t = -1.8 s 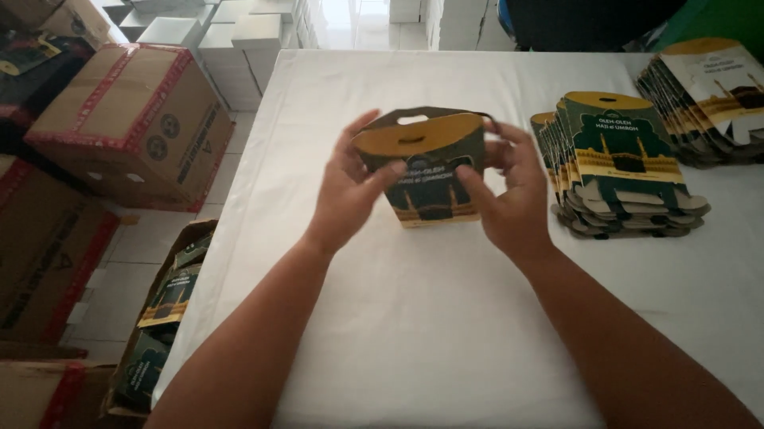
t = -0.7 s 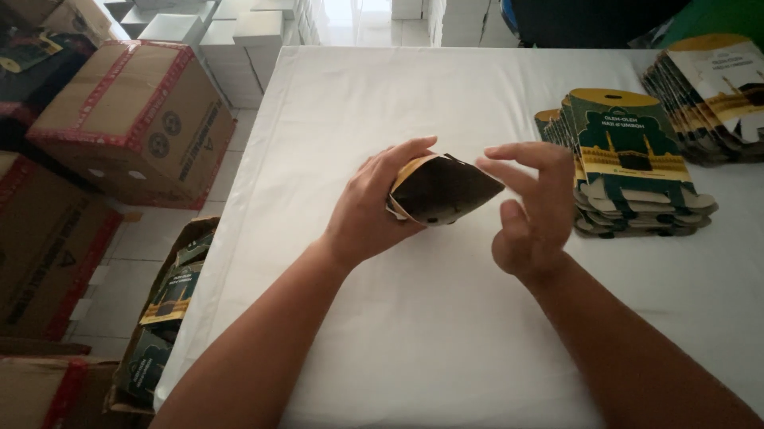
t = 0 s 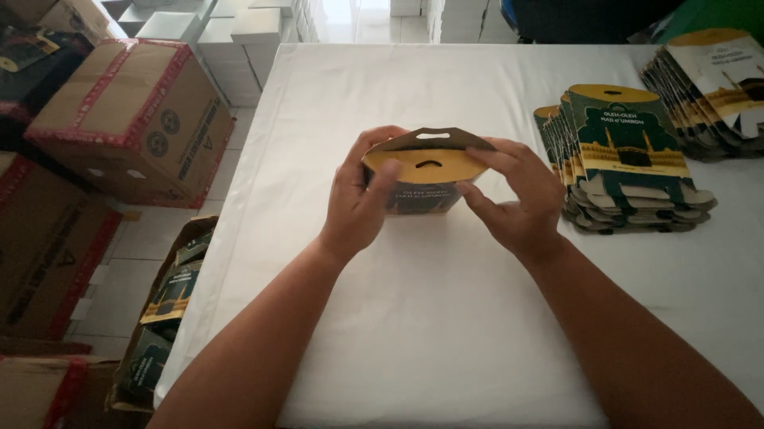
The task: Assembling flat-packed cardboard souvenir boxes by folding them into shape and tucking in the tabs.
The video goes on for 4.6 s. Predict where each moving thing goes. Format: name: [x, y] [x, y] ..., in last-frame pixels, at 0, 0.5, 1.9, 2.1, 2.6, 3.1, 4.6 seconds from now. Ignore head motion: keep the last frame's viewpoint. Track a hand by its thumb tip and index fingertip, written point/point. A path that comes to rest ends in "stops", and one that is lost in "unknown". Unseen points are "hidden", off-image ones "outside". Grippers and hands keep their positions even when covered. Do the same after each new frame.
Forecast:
green and gold cardboard souvenir box: [425, 175] [430, 184] [432, 162] [432, 160] [428, 157] [165, 138] hidden
left hand: [393, 159]/[404, 134] [412, 186]/[395, 169] [397, 159]/[378, 93] [400, 171]/[366, 99] [410, 197]/[389, 139] [141, 177]/[115, 154] [445, 211]/[444, 188]
right hand: [456, 182]/[469, 152] [457, 182]/[480, 163] [455, 173]/[512, 98] [449, 171]/[462, 137] [454, 171]/[465, 191] [447, 182]/[441, 192] [572, 132]/[630, 102]

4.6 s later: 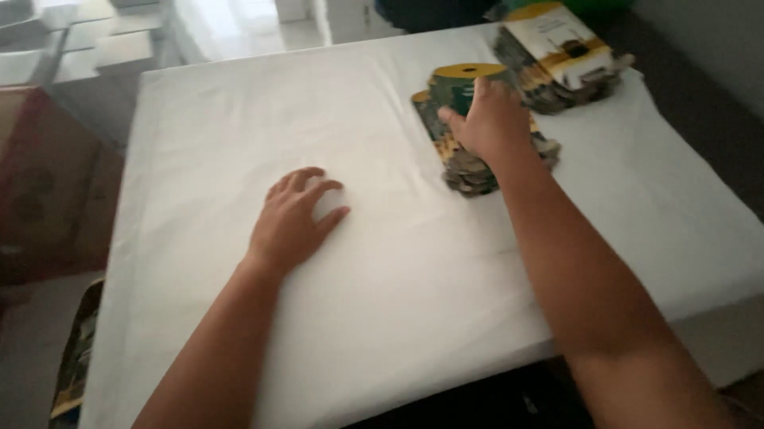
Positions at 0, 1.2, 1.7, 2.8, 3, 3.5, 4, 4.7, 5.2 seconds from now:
green and gold cardboard souvenir box: [487, 117] [254, 151] [186, 183] [187, 185] [166, 183] [191, 186] [199, 182] [234, 185] [187, 178]
left hand: [345, 210]/[340, 188] [285, 169]/[288, 163] [346, 241]/[253, 127] [299, 212]/[291, 192] [287, 199]/[280, 176] [334, 234]/[332, 202] [327, 222]/[294, 193] [289, 232]/[241, 151] [339, 214]/[301, 167]
right hand: [442, 112]/[482, 77] [382, 132]/[360, 116] [339, 212]/[312, 151] [349, 188]/[340, 171] [362, 183]/[344, 150] [351, 226]/[352, 190] [335, 209]/[336, 192] [325, 235]/[351, 189] [360, 156]/[357, 137]

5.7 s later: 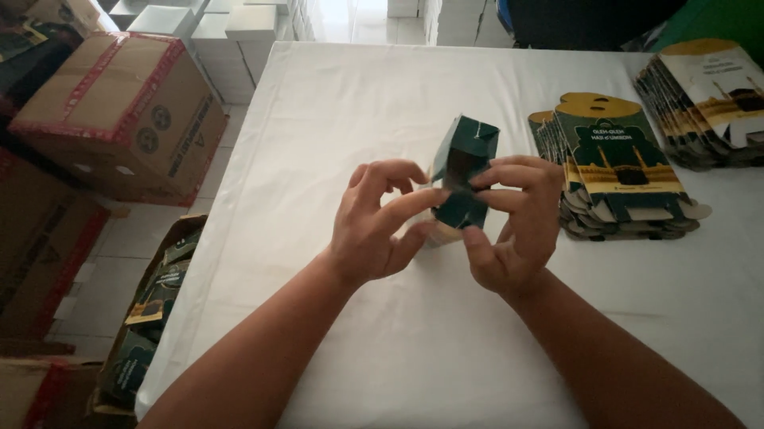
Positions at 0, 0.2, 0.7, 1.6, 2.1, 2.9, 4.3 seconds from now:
green and gold cardboard souvenir box: [461, 179] [460, 177] [446, 170] [442, 164] [447, 168] [448, 168] [421, 166]
left hand: [434, 225]/[446, 194] [447, 225]/[448, 203] [447, 225]/[437, 204] [417, 184]/[404, 161] [435, 202]/[445, 179] [442, 207]/[442, 177] [434, 187]/[424, 178]
right hand: [461, 230]/[469, 202] [471, 224]/[505, 200] [455, 214]/[470, 211] [484, 209]/[536, 164] [435, 193]/[452, 180] [449, 187]/[465, 196] [441, 194]/[452, 160]

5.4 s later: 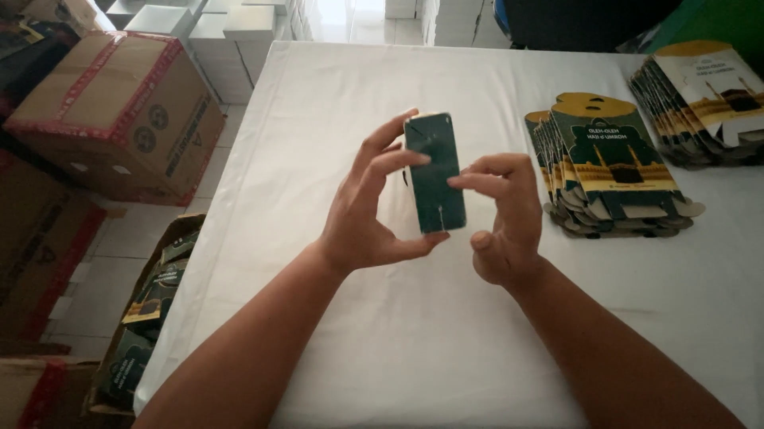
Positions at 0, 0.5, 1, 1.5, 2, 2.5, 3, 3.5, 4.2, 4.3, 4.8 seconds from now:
green and gold cardboard souvenir box: [433, 173] [450, 179] [449, 179] [439, 149] [445, 178] [442, 179] [439, 139] [459, 141] [421, 166] [424, 168] [437, 186]
left hand: [450, 238]/[422, 159] [451, 236]/[441, 189] [449, 232]/[438, 182] [454, 221]/[435, 141] [444, 227]/[423, 169] [447, 231]/[428, 176] [413, 163]/[376, 118] [407, 164]/[341, 101] [439, 207]/[393, 116] [428, 200]/[402, 117] [438, 220]/[428, 133]
right hand: [479, 240]/[457, 182] [449, 194]/[482, 143] [460, 183]/[487, 140] [443, 194]/[494, 132] [445, 221]/[487, 142] [439, 221]/[483, 176] [460, 173]/[547, 112] [470, 161]/[521, 118] [472, 162]/[467, 155] [491, 164]/[478, 155] [494, 199]/[474, 168]

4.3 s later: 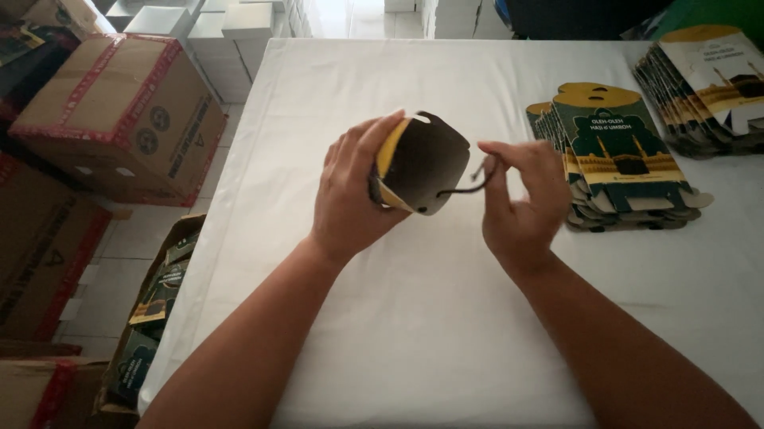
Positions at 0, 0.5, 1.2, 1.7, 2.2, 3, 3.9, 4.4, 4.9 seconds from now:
green and gold cardboard souvenir box: [420, 163] [435, 181] [418, 174] [420, 183] [428, 183] [423, 150] [406, 154] [143, 198] [162, 306]
left hand: [426, 195]/[397, 111] [437, 216]/[423, 128] [379, 152]/[389, 126] [423, 188]/[393, 177] [418, 189]/[384, 183] [395, 178]/[386, 102] [379, 175]/[371, 130] [109, 224]/[68, 194] [142, 306]/[124, 295]
right hand: [489, 157]/[475, 149] [491, 193]/[471, 162] [456, 178]/[478, 147] [438, 193]/[470, 169] [471, 166]/[464, 150] [445, 171]/[481, 110] [423, 187]/[441, 189] [433, 210]/[436, 197] [434, 212]/[437, 197]

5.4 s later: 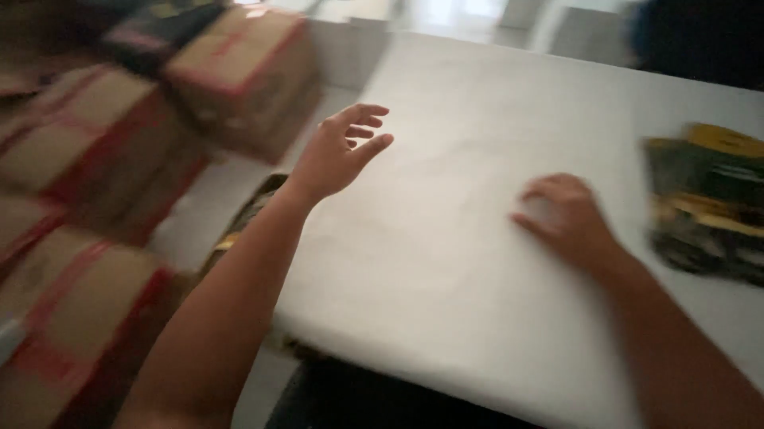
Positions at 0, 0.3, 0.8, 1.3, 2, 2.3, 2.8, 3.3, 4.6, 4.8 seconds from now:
green and gold cardboard souvenir box: [722, 188] [722, 188] [748, 196] outside [546, 132] [551, 129] [564, 144] [558, 162] stops
left hand: [392, 139]/[384, 115] [513, 176]/[516, 144] [502, 198]/[506, 176] [502, 165]/[511, 165] [499, 147]/[500, 128] [516, 180]/[498, 104] [546, 216]/[521, 97] [532, 204]/[545, 178] [538, 216]/[543, 192] [538, 216]/[539, 192]
right hand: [514, 216]/[524, 201] [551, 183]/[561, 183] [680, 207]/[737, 193] outside [590, 164]/[610, 115] [567, 184]/[612, 125] [571, 179]/[673, 128] [565, 193]/[569, 157] [542, 200]/[560, 194] [542, 195]/[559, 194]

